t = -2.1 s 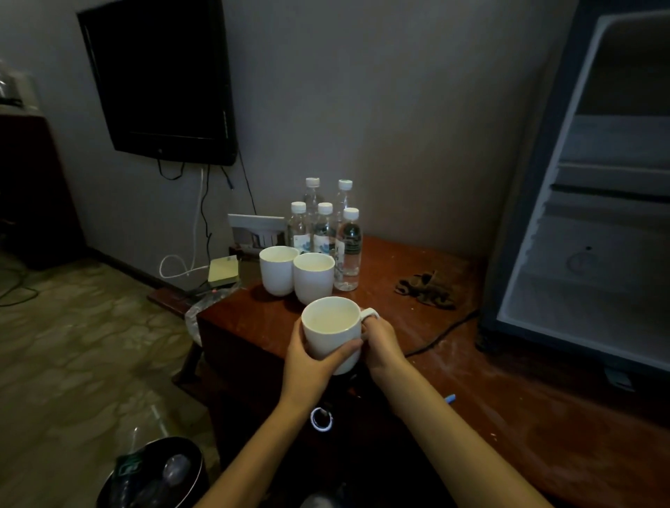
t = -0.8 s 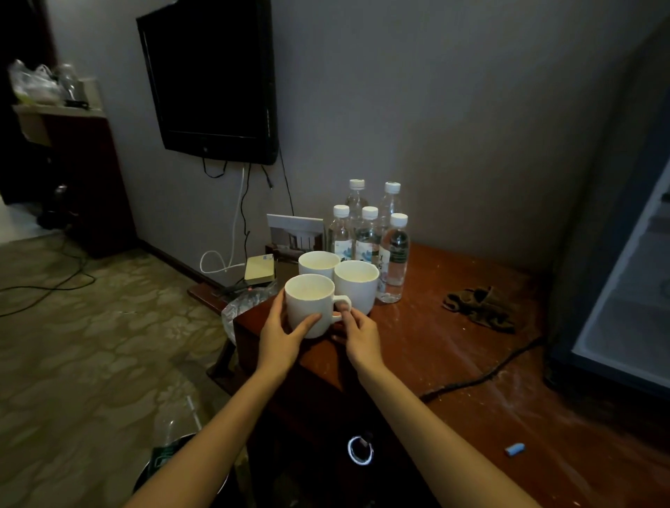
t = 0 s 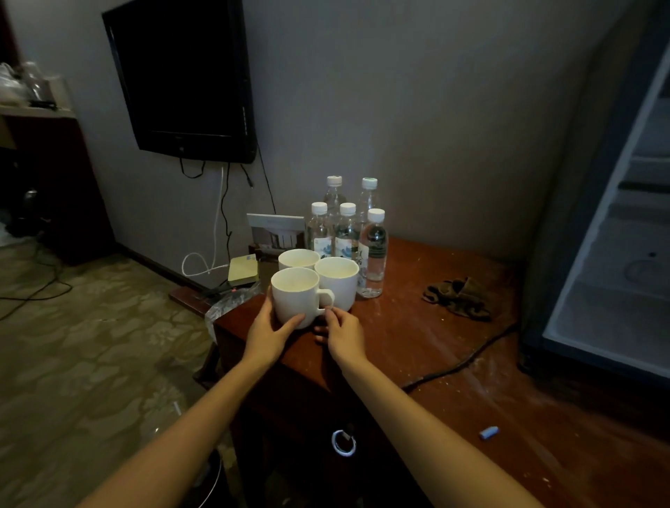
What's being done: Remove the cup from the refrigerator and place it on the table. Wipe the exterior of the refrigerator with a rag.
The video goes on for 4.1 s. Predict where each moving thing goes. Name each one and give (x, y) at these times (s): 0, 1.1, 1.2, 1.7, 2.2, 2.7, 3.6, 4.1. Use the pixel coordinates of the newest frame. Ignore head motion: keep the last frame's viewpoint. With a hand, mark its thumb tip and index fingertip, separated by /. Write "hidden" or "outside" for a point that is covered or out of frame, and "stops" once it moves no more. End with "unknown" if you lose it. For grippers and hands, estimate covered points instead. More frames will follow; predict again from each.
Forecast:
left hand: (301, 313)/(277, 284) (604, 436)/(611, 395) (669, 462)/outside outside outside outside unknown
right hand: (327, 308)/(318, 307) outside/(638, 402) outside outside outside outside unknown

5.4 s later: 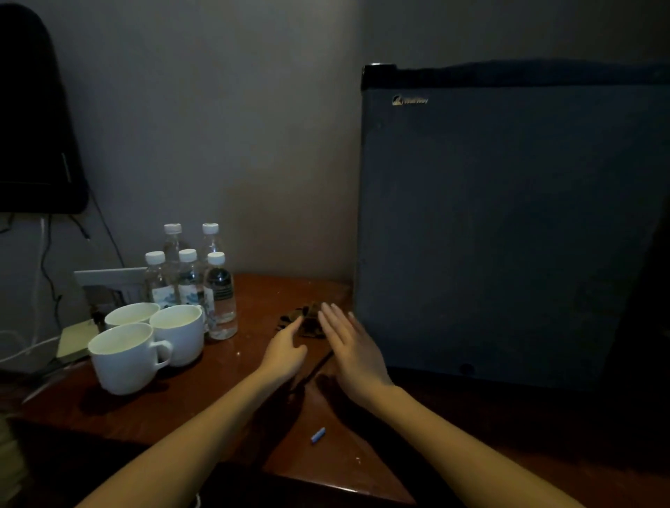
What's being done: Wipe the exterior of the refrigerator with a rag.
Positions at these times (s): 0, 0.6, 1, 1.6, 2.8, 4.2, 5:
brown rag: (304, 322) (308, 316) (301, 305) (301, 215) (505, 76) outside (577, 72)
left hand: (302, 345)/(303, 312) (310, 318)/(303, 295) (302, 303)/(304, 300) (292, 206)/(290, 189) (370, 141)/(363, 73) (396, 120)/(389, 73) (387, 118)/(390, 73)
right hand: (342, 358)/(324, 310) (322, 305)/(337, 306) (303, 297)/(305, 286) (302, 207)/(297, 199) (478, 104)/(482, 56) outside (530, 93)/(562, 46)

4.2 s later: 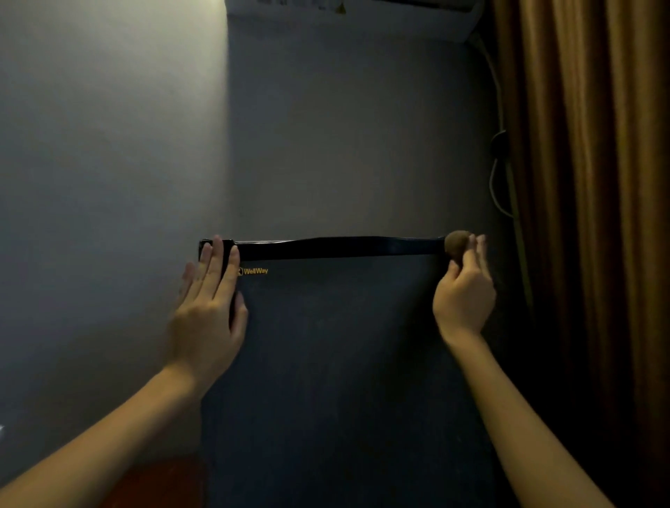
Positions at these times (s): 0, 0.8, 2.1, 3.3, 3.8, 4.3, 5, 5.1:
brown rag: (461, 246) (383, 248) (229, 246) (336, 246) (451, 237) (454, 247) (206, 259) (210, 286)
left hand: (235, 291)/(225, 247) (226, 290)/(226, 247) (186, 315)/(191, 264) (255, 295)/(214, 246) (261, 298)/(214, 247) (253, 305)/(212, 258) (236, 361)/(214, 320) (234, 361)/(215, 320)
right hand: (460, 261)/(480, 235) (355, 261)/(368, 228) (207, 264)/(201, 237) (326, 265)/(313, 233) (457, 253)/(465, 223) (459, 265)/(466, 235) (215, 265)/(204, 253) (230, 289)/(211, 276)

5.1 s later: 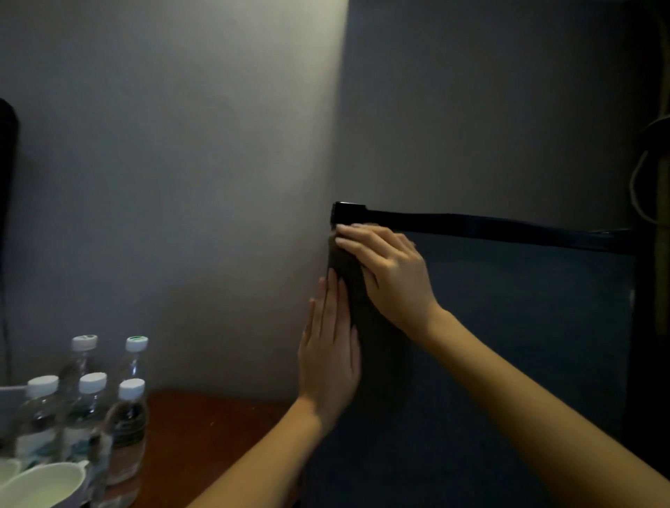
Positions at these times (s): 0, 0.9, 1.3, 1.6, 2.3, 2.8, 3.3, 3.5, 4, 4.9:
brown rag: (340, 247) (339, 234) (377, 230) (356, 221) (370, 216) (396, 218) (614, 242) (636, 285) (621, 224) (377, 207)
left hand: (351, 323)/(337, 282) (349, 323)/(335, 281) (349, 326)/(337, 282) (349, 326)/(337, 282) (347, 325)/(337, 281) (373, 268)/(350, 222) (379, 268)/(351, 223) (379, 270)/(352, 222) (377, 271)/(350, 224) (349, 291)/(341, 243)
right hand: (359, 254)/(342, 238) (347, 245)/(343, 224) (388, 239)/(387, 220) (363, 227)/(360, 212) (368, 238)/(343, 224) (387, 238)/(364, 223) (645, 275)/(626, 234) (648, 294)/(642, 260) (625, 252)/(637, 218) (353, 220)/(348, 192)

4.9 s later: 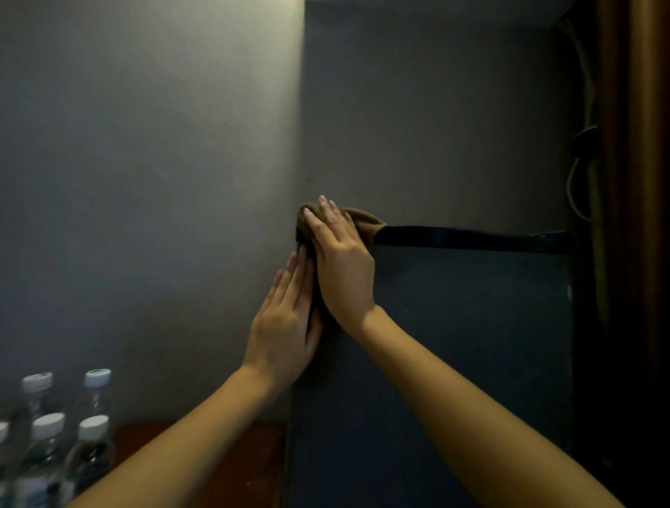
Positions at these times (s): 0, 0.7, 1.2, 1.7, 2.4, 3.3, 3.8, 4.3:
brown rag: (340, 223) (341, 241) (336, 244) (337, 250) (338, 253) (442, 242) (381, 239) (331, 265)
left hand: (318, 306)/(308, 259) (322, 320)/(309, 272) (321, 321)/(308, 274) (321, 321)/(308, 274) (319, 323)/(308, 275) (315, 325)/(307, 277) (342, 273)/(327, 230) (313, 311)/(286, 283)
right hand: (318, 236)/(311, 210) (358, 242)/(339, 227) (352, 249)/(332, 243) (344, 256)/(327, 251) (348, 261)/(339, 255) (464, 264)/(433, 246) (384, 258)/(373, 236) (325, 284)/(298, 271)

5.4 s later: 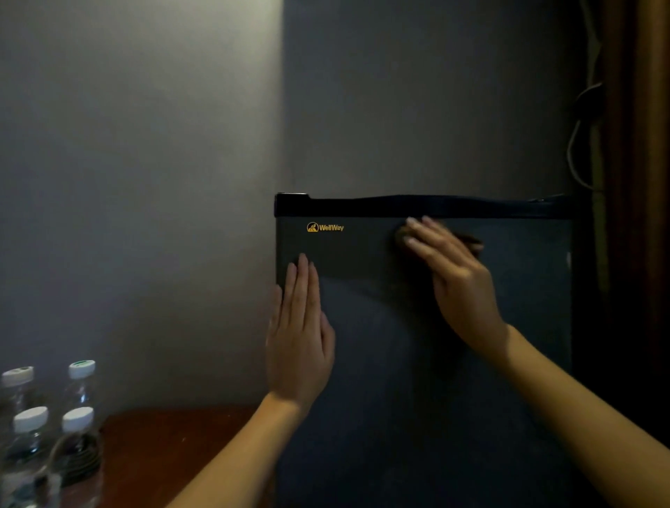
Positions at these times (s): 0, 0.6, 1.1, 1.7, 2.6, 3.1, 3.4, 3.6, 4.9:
brown rag: (438, 241) (486, 231) (503, 240) (538, 274) (531, 267) (527, 289) (550, 259) (545, 337) (454, 295)
left hand: (317, 309)/(306, 266) (319, 310)/(310, 266) (318, 310)/(309, 266) (318, 311)/(310, 266) (318, 310)/(308, 267) (318, 310)/(310, 267) (317, 312)/(309, 267) (318, 312)/(310, 268) (316, 323)/(308, 279)
right hand: (434, 252)/(409, 232) (475, 245)/(464, 204) (495, 257)/(477, 217) (530, 293)/(515, 255) (522, 282)/(512, 246) (519, 305)/(505, 270) (540, 274)/(537, 233) (537, 354)/(522, 317) (444, 309)/(428, 275)

